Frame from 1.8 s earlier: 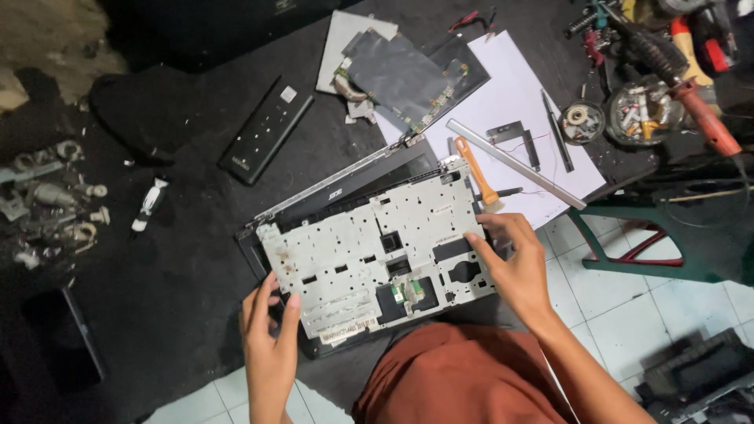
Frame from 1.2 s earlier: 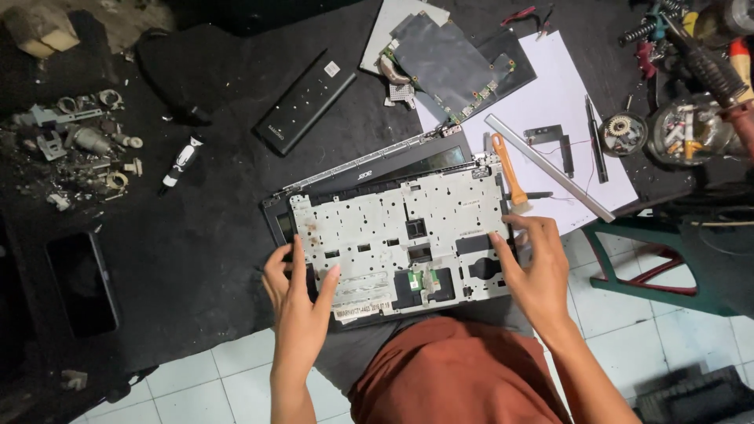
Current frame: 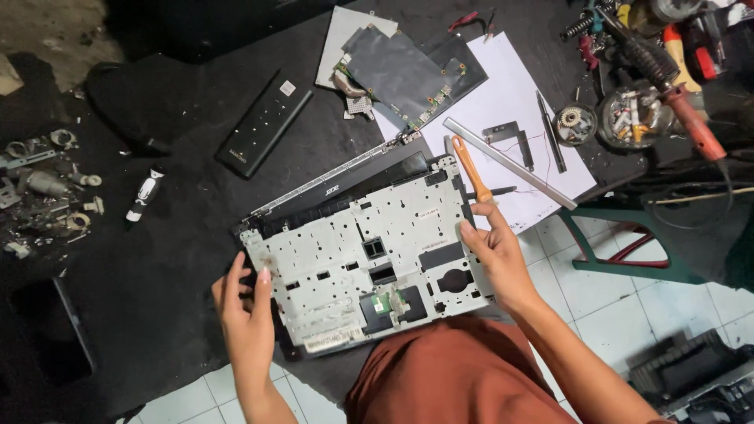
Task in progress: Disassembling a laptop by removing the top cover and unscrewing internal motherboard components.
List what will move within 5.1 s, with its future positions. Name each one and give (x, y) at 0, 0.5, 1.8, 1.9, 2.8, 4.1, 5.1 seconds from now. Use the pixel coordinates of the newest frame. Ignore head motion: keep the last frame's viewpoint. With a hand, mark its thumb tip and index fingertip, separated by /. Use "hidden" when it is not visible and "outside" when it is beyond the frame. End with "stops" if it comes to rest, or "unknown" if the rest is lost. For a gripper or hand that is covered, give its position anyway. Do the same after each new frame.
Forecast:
laptop top case with silver metal plate: (368, 259) (371, 271) (368, 277) (360, 272) (370, 243) (372, 238) (349, 284)
left hand: (262, 275)/(242, 254) (256, 283)/(249, 266) (253, 293)/(253, 271) (242, 293)/(256, 285) (254, 303)/(249, 301) (264, 310)/(264, 303) (213, 320)/(235, 320)
right hand: (464, 226)/(467, 217) (459, 234)/(459, 225) (458, 233)/(460, 201) (453, 230)/(463, 193) (433, 321)/(424, 315) (421, 294)/(434, 290) (428, 177)/(425, 182)

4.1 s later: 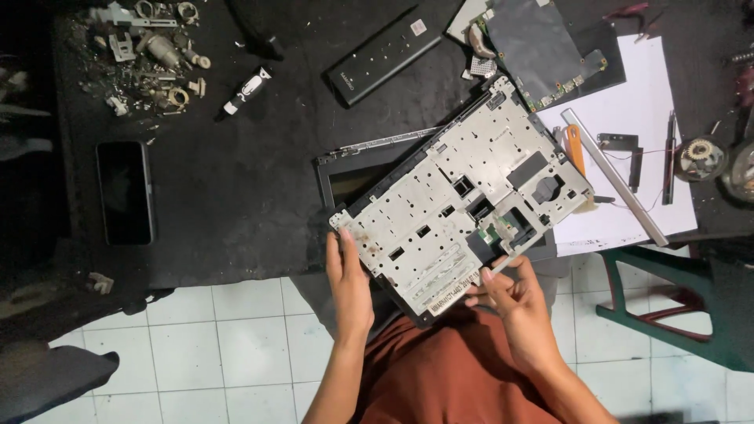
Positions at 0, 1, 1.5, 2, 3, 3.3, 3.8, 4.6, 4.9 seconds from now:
laptop top case with silver metal plate: (459, 203) (433, 237) (430, 227) (437, 218) (435, 215) (434, 212) stops
left hand: (342, 235)/(329, 232) (290, 229)/(307, 236) (309, 195)/(299, 191) (331, 195)/(311, 175) (354, 220)/(328, 174) (356, 218)/(327, 171) (343, 207)/(321, 171) (353, 217)/(322, 173) (354, 214)/(322, 170)
right hand: (486, 274)/(498, 275) (558, 155)/(548, 160) (547, 155)/(549, 153) (528, 143)/(545, 139) (517, 158)/(527, 134) (515, 155)/(526, 130) stops

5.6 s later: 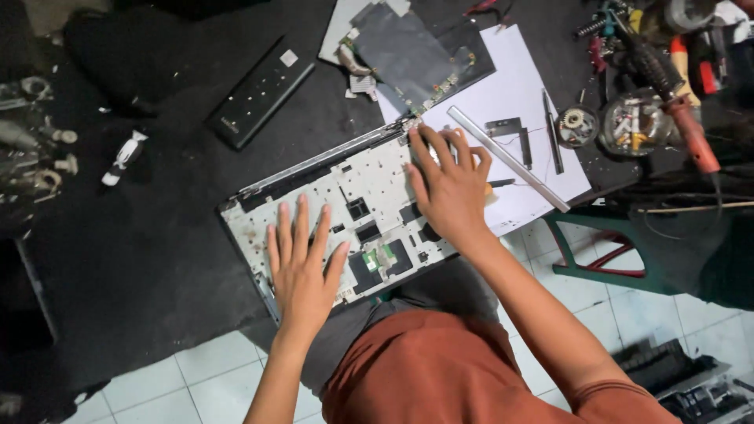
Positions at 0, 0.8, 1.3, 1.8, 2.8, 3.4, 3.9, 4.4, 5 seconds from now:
laptop top case with silver metal plate: (348, 224) (346, 222) (347, 229) (351, 227) (348, 242) (351, 239) stops
black Acer laptop screen assembly: (344, 219) (344, 218) (346, 225) (350, 222) (344, 241) stops
left hand: (348, 245)/(327, 205) (377, 160)/(359, 131) (399, 164)/(383, 148) (401, 160)/(383, 148) (265, 263)/(227, 242) (252, 238)/(227, 202) (251, 235)/(226, 204) (249, 232)/(225, 199) (373, 250)/(378, 217)
right hand: (408, 165)/(411, 131) (408, 166)/(421, 133) (417, 187)/(432, 156) (418, 184)/(421, 155) (413, 187)/(416, 163) (413, 186)/(417, 163) (412, 186)/(416, 160) (414, 187)/(414, 160) (526, 161)/(525, 151)

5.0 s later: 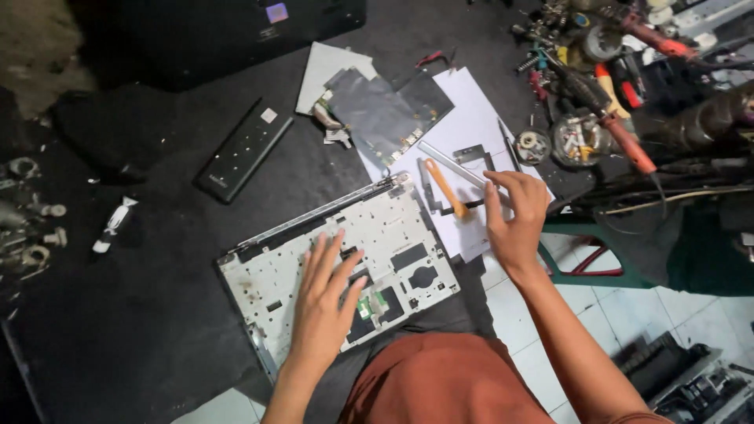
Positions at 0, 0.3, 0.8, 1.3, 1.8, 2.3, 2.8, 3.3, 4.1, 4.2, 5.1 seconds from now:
black precision screwdriver: (510, 146) (510, 146) (512, 149) (513, 165) (572, 168) (550, 199) (495, 209) (451, 292) (460, 248) stops
left hand: (364, 282)/(364, 251) (375, 279)/(378, 248) (369, 270)/(375, 247) (361, 276)/(366, 252) (187, 146)/(182, 136) (206, 158)/(203, 158) (247, 214)/(252, 203) (346, 291)/(355, 284) (218, 168)/(217, 166) (219, 165)/(217, 165) (246, 126)/(245, 123)
right hand: (490, 183)/(487, 175) (496, 188)/(490, 184) (524, 167)/(527, 167) (537, 172)/(543, 175) (594, 191)/(601, 182) (577, 187)/(563, 192) (496, 219)/(511, 161) (447, 304)/(509, 299) (466, 241)/(480, 206) (465, 240)/(478, 205) (471, 241)/(485, 207)

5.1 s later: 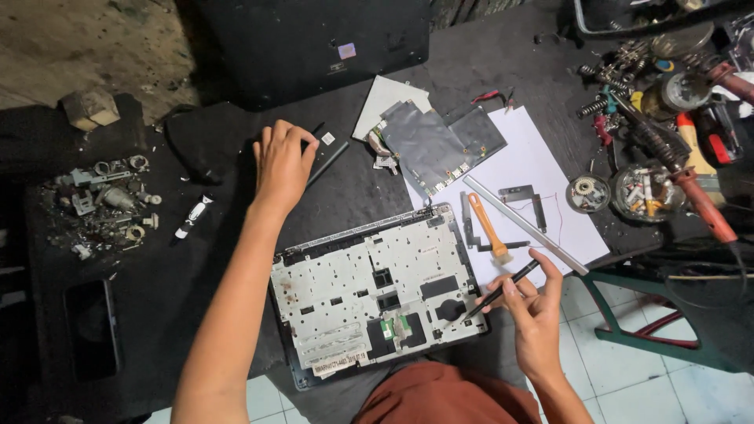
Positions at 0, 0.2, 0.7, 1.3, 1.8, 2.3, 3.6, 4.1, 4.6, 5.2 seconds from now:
black precision screwdriver: (497, 292) (504, 282) (518, 311) (509, 366) (491, 358) (493, 232) (456, 207) (455, 207) (450, 209) (455, 215)
left hand: (313, 147)/(313, 145) (312, 138)/(309, 138) (413, 307)/(398, 292) (423, 356)/(388, 336) (419, 343)/(388, 325) (403, 299)/(378, 255) (365, 307)/(348, 265) stops
right hand: (509, 285)/(529, 252) (507, 282)/(529, 246) (491, 313)/(576, 302) (474, 373)/(481, 343) (458, 361)/(553, 383) (469, 238)/(527, 214) (457, 217)/(467, 198) (458, 217)/(468, 198) (457, 217)/(464, 193) (456, 219)/(470, 211)

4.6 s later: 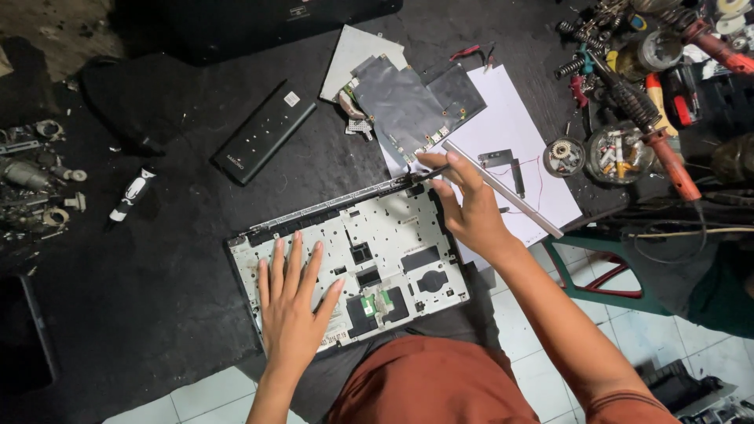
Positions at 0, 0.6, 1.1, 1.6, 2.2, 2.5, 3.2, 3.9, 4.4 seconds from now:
left hand: (341, 284)/(322, 243) (341, 283)/(321, 242) (341, 283)/(321, 242) (356, 295)/(337, 250) (415, 322)/(427, 274) (366, 295)/(371, 262) (321, 267)/(302, 226) stops
right hand: (438, 183)/(449, 155) (436, 186)/(456, 175) (440, 179)/(462, 163) (424, 182)/(461, 158) (431, 174)/(447, 154) (429, 174)/(443, 149) (424, 167)/(454, 141) (418, 169)/(458, 149) (432, 170)/(445, 153)

